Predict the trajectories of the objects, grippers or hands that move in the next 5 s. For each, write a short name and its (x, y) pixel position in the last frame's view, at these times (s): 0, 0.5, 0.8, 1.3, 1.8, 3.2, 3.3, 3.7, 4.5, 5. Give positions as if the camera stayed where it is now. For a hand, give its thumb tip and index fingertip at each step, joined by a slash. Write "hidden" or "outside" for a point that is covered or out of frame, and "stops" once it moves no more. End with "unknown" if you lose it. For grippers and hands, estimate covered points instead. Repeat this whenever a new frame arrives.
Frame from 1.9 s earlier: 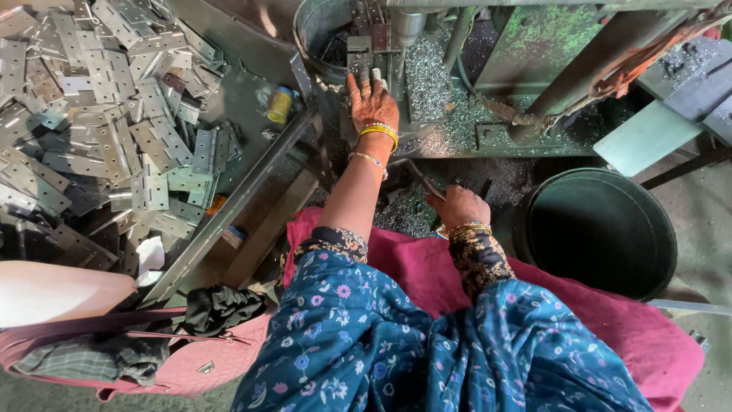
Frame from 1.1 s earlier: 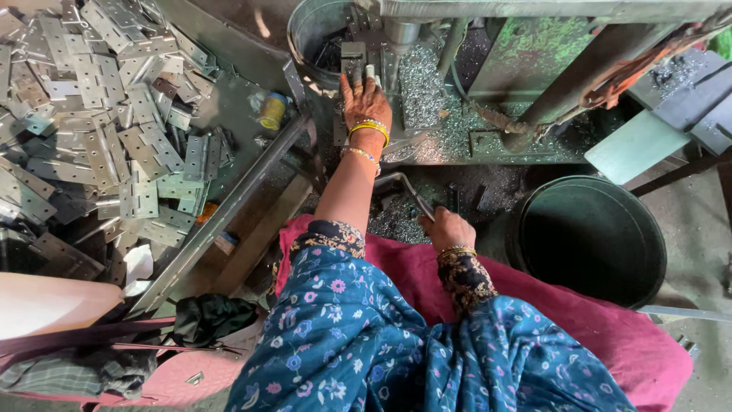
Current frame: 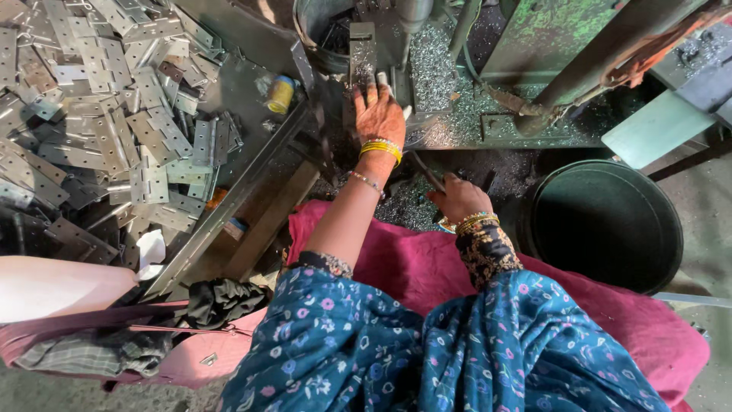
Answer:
steel hinge: (395, 94) (392, 92) (389, 85) (390, 76) (391, 68) hidden hidden hidden hidden hidden
steel hinge: hidden hidden hidden hidden hidden (377, 106) (395, 107) (390, 89) (390, 68) (390, 62)
left hand: (408, 108)/(389, 96) (399, 110)/(383, 93) (397, 107)/(385, 97) (391, 90)/(383, 79) (395, 80)/(386, 62) (386, 126)/(384, 113) (403, 122)/(399, 97) (403, 108)/(382, 86) (394, 90)/(385, 74) (395, 78)/(386, 62)
right hand: (429, 194)/(446, 188) (428, 195)/(446, 199) (424, 200)/(440, 203) (432, 194)/(449, 198) stops

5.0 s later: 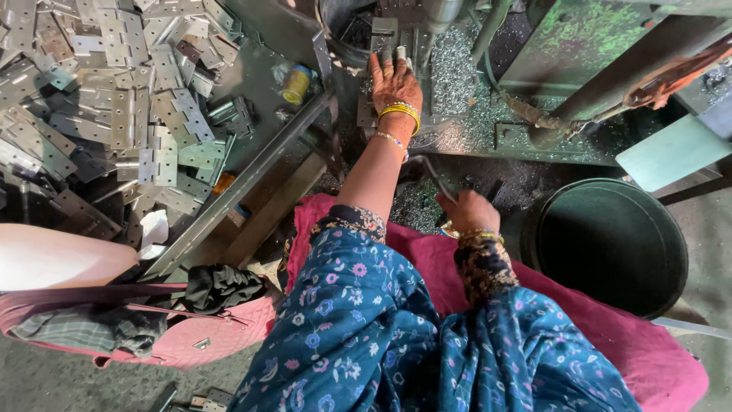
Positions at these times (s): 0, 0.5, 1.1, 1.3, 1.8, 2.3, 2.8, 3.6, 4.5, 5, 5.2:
steel hinge: (408, 62) (407, 78) (410, 88) (409, 100) (409, 85) (409, 70) (407, 71) hidden hidden hidden hidden
steel hinge: hidden hidden hidden hidden hidden hidden hidden hidden (378, 103) (409, 90) (407, 84)
left hand: (412, 79)/(404, 62) (417, 109)/(402, 83) (421, 102)/(410, 99) (413, 125)/(402, 109) (415, 106)/(403, 91) (405, 87)/(400, 72) (409, 92)/(401, 74) (404, 82)/(396, 62) (353, 88)/(354, 75) (419, 108)/(407, 101) (412, 103)/(404, 90)
right hand: (436, 201)/(454, 208) (438, 190)/(459, 193) (439, 197)/(454, 193) (437, 195)/(453, 192) (435, 201)/(451, 205) (437, 200)/(453, 200) (435, 203)/(450, 206) (439, 208)/(452, 211) (436, 206)/(452, 206) (439, 194)/(458, 196) (430, 208)/(444, 212)

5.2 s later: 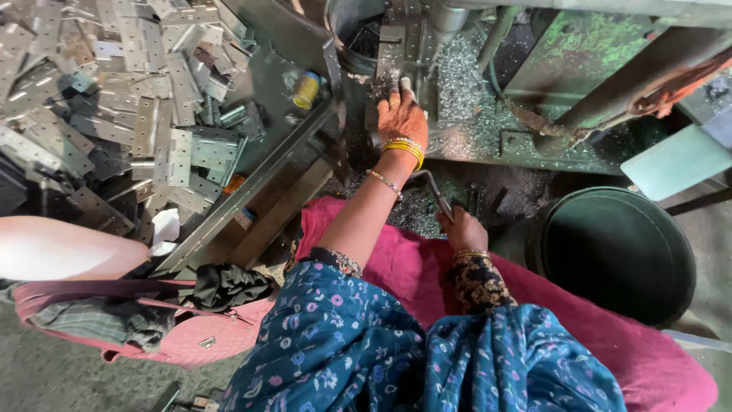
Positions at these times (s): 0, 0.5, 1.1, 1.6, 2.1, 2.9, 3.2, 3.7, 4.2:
steel hinge: (414, 92) (413, 87) (417, 73) (416, 79) (434, 88) (414, 93) (415, 82) (409, 72) hidden
left hand: (419, 110)/(411, 97) (415, 109)/(410, 97) (415, 88)/(410, 73) (420, 102)/(412, 89) (437, 102)/(430, 101) (420, 115)/(408, 98) (424, 102)/(410, 80) (412, 95)/(405, 83) (417, 88)/(410, 71)
right hand: (435, 213)/(449, 217) (435, 216)/(451, 221) (445, 205)/(461, 210) (442, 203)/(459, 206) (442, 199)/(458, 198) (435, 211)/(450, 217) stops

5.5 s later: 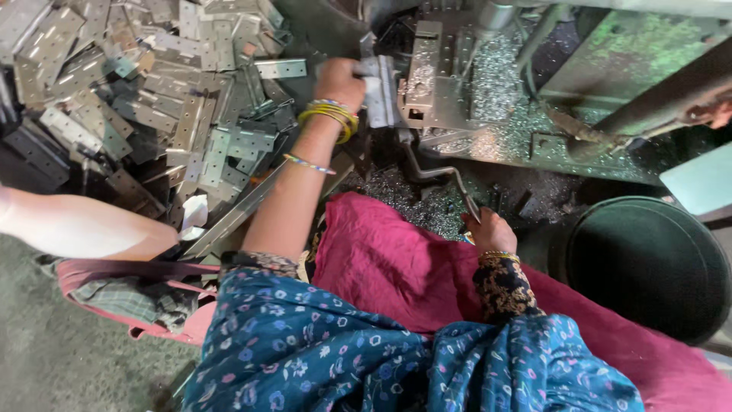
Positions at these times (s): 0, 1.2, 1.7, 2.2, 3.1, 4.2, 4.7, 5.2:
steel hinge: (381, 92) (444, 99) (445, 88) (446, 88) (449, 66) (447, 94) (444, 94) (448, 80)
left hand: (361, 81)/(361, 73) (450, 122)/(439, 114) (447, 105)/(440, 93) (442, 105)/(439, 96) (451, 81)/(447, 65) (453, 117)/(443, 113) (453, 117)/(442, 112) (449, 105)/(444, 100)
right hand: (463, 216)/(479, 220) (460, 214)/(475, 221) (462, 209)/(482, 219) (458, 212)/(471, 219) (459, 215)/(472, 224) (469, 201)/(485, 199) (467, 203)/(484, 206) (466, 206)/(483, 212)

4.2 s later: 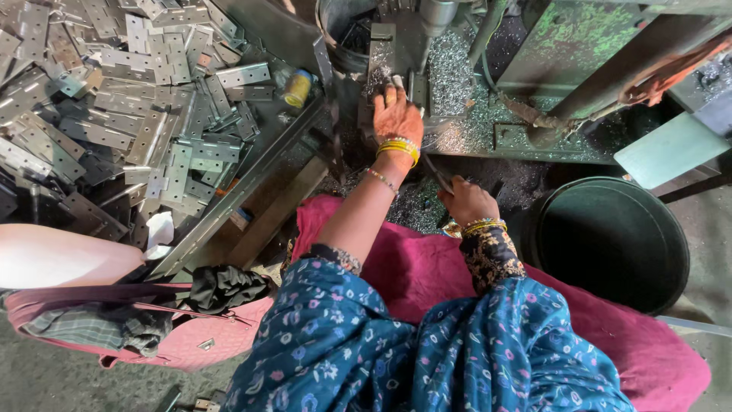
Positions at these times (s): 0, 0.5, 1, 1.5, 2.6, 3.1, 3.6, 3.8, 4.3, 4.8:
steel hinge: (408, 92) (405, 91) (408, 78) (406, 66) hidden hidden hidden hidden hidden hidden
steel hinge: (244, 76) (244, 76) (244, 76) (244, 76) (244, 76) (244, 76) (230, 71) (253, 61) (417, 105) (415, 93)
left hand: (416, 113)/(406, 110) (416, 113)/(405, 110) (411, 102)/(406, 97) (408, 88)/(401, 77) (410, 78)/(406, 62) (247, 67)/(240, 48) (251, 74)/(244, 64) (277, 89)/(275, 84) (420, 126)/(405, 108) (414, 108)/(404, 97)
right hand: (440, 194)/(455, 191) (438, 196)/(455, 198) (438, 200)/(455, 204) (438, 200)/(453, 201) (433, 211)/(448, 214) (447, 190)/(468, 195) (446, 193)/(462, 196) (442, 195)/(461, 197) (437, 194)/(457, 196) (439, 191)/(459, 189)

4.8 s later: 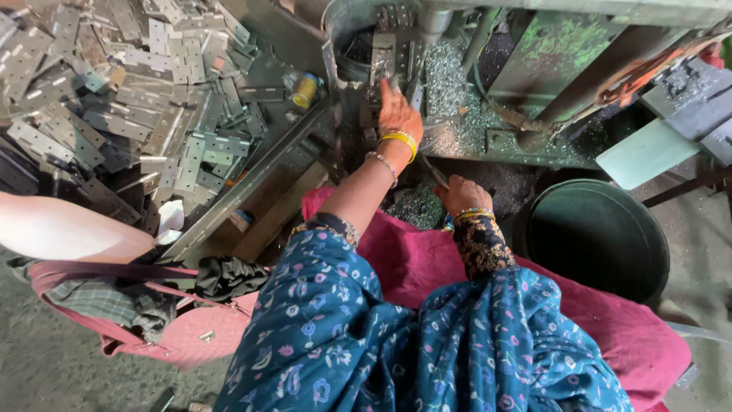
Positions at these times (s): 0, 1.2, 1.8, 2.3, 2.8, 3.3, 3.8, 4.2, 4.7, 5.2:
bent metal lever handle: (431, 168) hidden (432, 173) (428, 183) (427, 186) (430, 176) (433, 169) (431, 170) stops
steel hinge: (413, 96) (413, 159) (412, 108) (408, 102) (405, 95) (406, 88) (404, 79) (405, 72) (406, 70) (420, 82)
left hand: (411, 112)/(402, 103) (410, 154)/(416, 133) (418, 135)/(406, 122) (414, 119)/(404, 113) (410, 114)/(402, 106) (406, 108)/(402, 100) (406, 101)/(401, 95) (405, 92)/(401, 76) (407, 88)/(403, 70) (427, 101)/(425, 101)
right hand: (434, 189)/(453, 188) (422, 170)/(415, 167) (437, 193)/(449, 188) (429, 202)/(443, 204) (429, 205)/(443, 213) (432, 194)/(450, 201) (434, 191)/(452, 196) (435, 190)/(454, 197) (435, 194)/(455, 196) (433, 191)/(451, 192)

